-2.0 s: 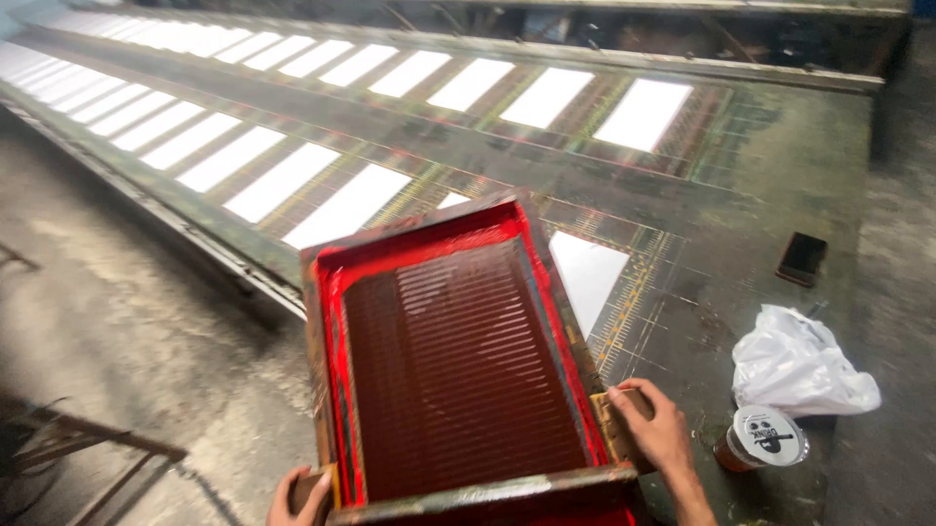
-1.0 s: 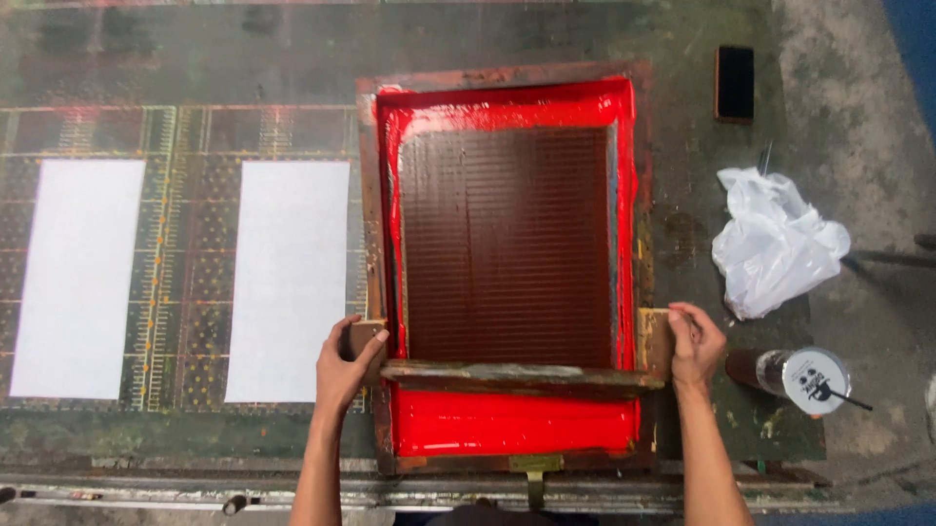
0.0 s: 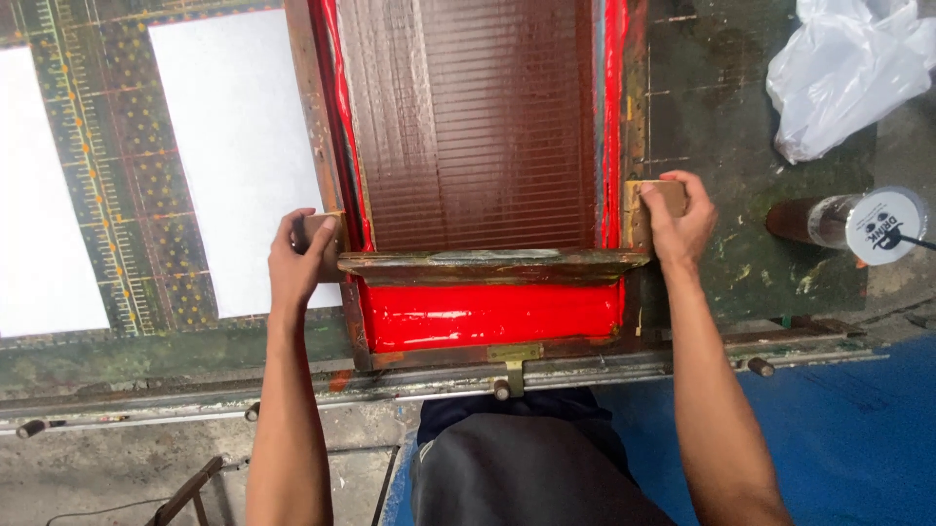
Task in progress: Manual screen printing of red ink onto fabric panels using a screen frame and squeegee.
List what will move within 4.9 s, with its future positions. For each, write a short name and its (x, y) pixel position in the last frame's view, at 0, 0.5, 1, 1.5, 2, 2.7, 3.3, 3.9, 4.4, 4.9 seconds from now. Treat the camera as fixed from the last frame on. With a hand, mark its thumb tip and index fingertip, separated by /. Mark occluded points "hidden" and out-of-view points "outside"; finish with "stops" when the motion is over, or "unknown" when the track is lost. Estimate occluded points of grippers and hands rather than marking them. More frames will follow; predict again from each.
wooden screen printing frame with red ink: (480, 139) (474, 162) (474, 162) (474, 162) (474, 162) (481, 180) (252, 188) (229, 201) (250, 204) (250, 204)
wooden squeegee: (493, 264) (487, 279) (499, 335) (468, 25) (500, 326) (499, 287) (340, 298) (318, 312) (336, 303) (364, 328)
left hand: (343, 219)/(320, 209) (415, 299)/(390, 266) (431, 358)/(409, 347) (385, 48)/(352, 37) (436, 338)/(415, 324) (352, 245)/(323, 233) (167, 256)/(159, 241) (170, 273)/(164, 260) (279, 324)/(265, 292) (291, 350)/(289, 320)
right hand: (644, 185)/(661, 178) (561, 295)/(575, 263) (599, 333)/(588, 307) (538, 33)/(576, 8) (588, 323)/(592, 305) (684, 208)/(673, 197) (505, 216)/(506, 215) (496, 267)/(540, 266) (364, 321)/(392, 282) (453, 336)/(436, 306)

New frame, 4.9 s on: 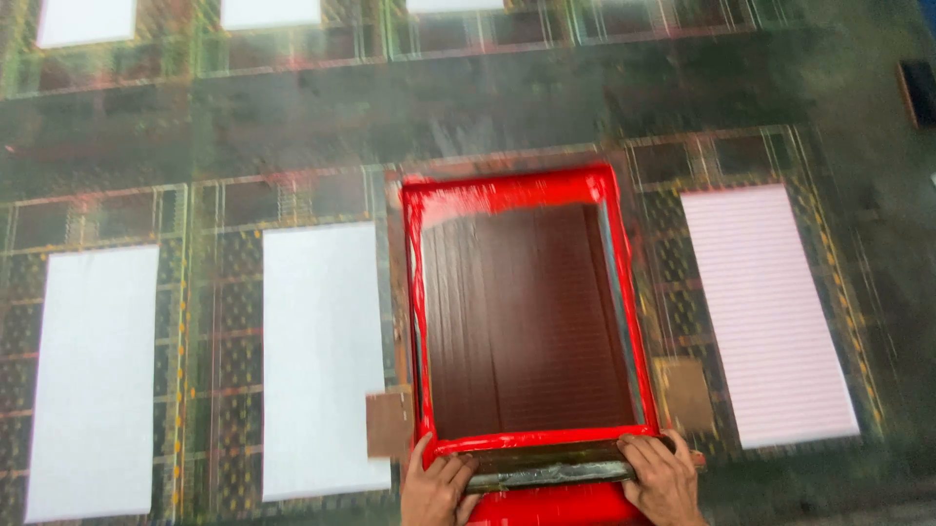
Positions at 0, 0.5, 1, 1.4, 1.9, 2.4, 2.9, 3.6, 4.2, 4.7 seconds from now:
wooden screen printing frame with red ink: (526, 336) (526, 336) (526, 336) (541, 336) (482, 311) (496, 343) stops
wooden squeegee: (550, 469) (518, 267) (554, 475) (570, 436) (497, 436) (511, 449) outside (460, 164) (449, 386) (473, 187)
left hand: (477, 498)/(477, 461) (452, 288)/(447, 263) (488, 500)/(477, 474) (419, 397)/(390, 382) (344, 394)/(321, 380) (372, 402)/(342, 396) outside (400, 174)/(394, 168) (397, 448)/(384, 426) (412, 199)/(404, 184)
right hand: (638, 477)/(620, 442) (591, 270)/(593, 249) (603, 487)/(627, 456) (673, 352)/(678, 356) (640, 354)/(638, 349) (632, 376)/(650, 355) outside/(601, 522) (525, 164)/(531, 161) (523, 343)/(504, 321) (521, 191)/(543, 176)

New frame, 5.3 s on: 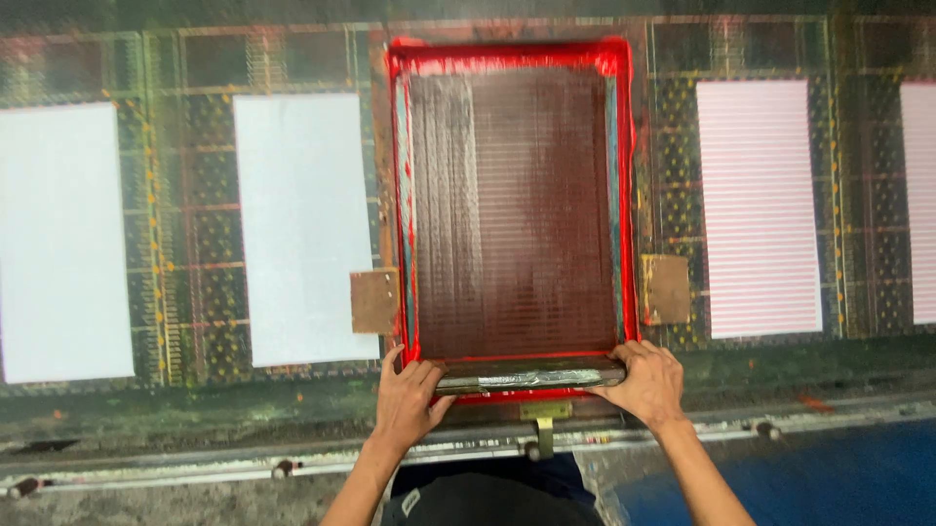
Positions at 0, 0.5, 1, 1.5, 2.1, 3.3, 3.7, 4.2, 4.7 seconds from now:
wooden screen printing frame with red ink: (515, 222) (516, 230) (425, 227) (457, 229) (435, 232) (435, 232) (436, 229) (435, 220) (446, 246)
wooden squeegee: (526, 378) (519, 333) (408, 356) (467, 326) (439, 385) (415, 337) (426, 326) (424, 331) (419, 320)
left hand: (451, 395)/(442, 374) (348, 288)/(323, 265) (221, 299)/(209, 287) (353, 299)/(323, 270) (368, 400)/(367, 371) (351, 342)/(314, 300) (238, 291)/(236, 273) (247, 287)/(240, 273) (352, 323)/(340, 294)
right hand: (586, 391)/(611, 359) (660, 249)/(664, 253) (585, 275)/(590, 269) (585, 275)/(618, 251) (527, 391)/(517, 368) (483, 335)/(511, 278) (583, 243)/(572, 260) (584, 260)/(576, 269) (488, 298)/(516, 289)

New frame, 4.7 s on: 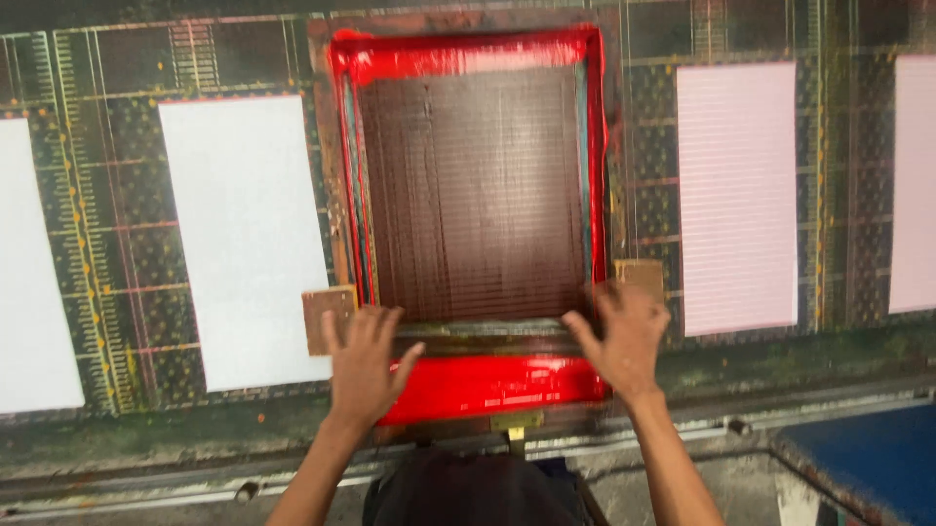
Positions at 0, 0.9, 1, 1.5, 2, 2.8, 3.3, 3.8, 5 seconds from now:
wooden screen printing frame with red ink: (475, 226) (475, 226) (475, 226) (475, 226) (549, 239) (460, 279) (400, 351) (400, 351) hidden
wooden squeegee: (490, 336) (465, 2) (463, 12) (480, 463) (571, 361) (483, 382) (458, 374) (489, 406) hidden
left hand: (420, 344)/(402, 311) (395, 14)/(379, 1) (393, 9)/(385, 2) (404, 493)/(395, 462) (416, 341)/(355, 300) (332, 343)/(300, 329) (384, 356)/(388, 338) (401, 415)/(403, 380) unknown
right hand: (564, 310)/(588, 296) outside (530, 15)/(548, 4) (552, 455)/(565, 432) (701, 269)/(711, 269) (636, 308)/(649, 301) (510, 398)/(531, 353) (587, 396)/(583, 382) unknown

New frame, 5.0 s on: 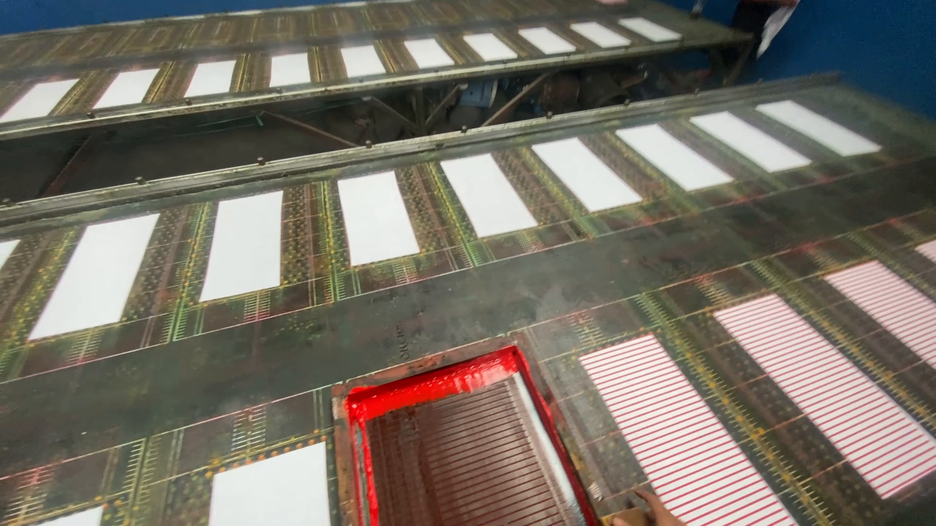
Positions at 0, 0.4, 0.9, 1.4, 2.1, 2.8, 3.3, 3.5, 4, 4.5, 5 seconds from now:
wooden screen printing frame with red ink: hidden (457, 514) (452, 525) outside outside outside outside outside outside outside outside
wooden squeegee: hidden hidden hidden hidden (468, 443) outside outside outside outside outside outside

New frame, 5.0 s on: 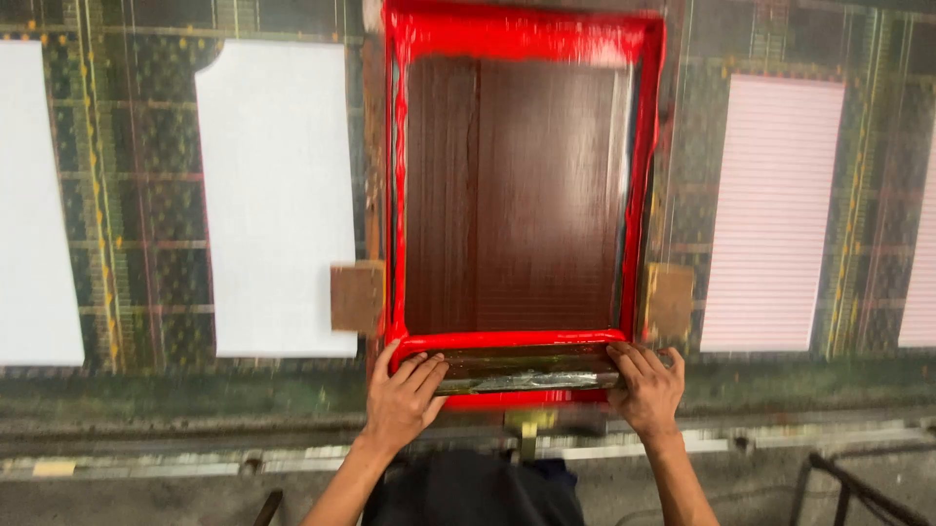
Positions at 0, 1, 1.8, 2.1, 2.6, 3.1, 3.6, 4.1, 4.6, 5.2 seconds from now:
wooden screen printing frame with red ink: (515, 212) (515, 212) (442, 208) (477, 216) (479, 218) (479, 218) (479, 218) (479, 218) (501, 234) (457, 232)
wooden squeegee: (526, 373) (523, 407) (408, 355) (460, 362) (454, 338) (470, 361) (482, 19) (458, 416) (481, 391) (407, 409)
left hand: (447, 385)/(447, 365) (451, 427)/(435, 400) (149, 291)/(163, 274) (227, 293)/(234, 279) (392, 358)/(364, 310) (381, 383)/(388, 350) (403, 6)/outside (380, 441)/(371, 412) (289, 389)/(256, 332) (195, 384)/(181, 336)
right hand: (629, 373)/(606, 354) (582, 416)/(614, 380) (594, 273)/(589, 266) (632, 281)/(632, 274) (508, 352)/(540, 321) (567, 375)/(552, 344) (553, 35)/(578, 25) (515, 425)/(546, 395) (619, 303)/(621, 306) (578, 330)/(583, 326)

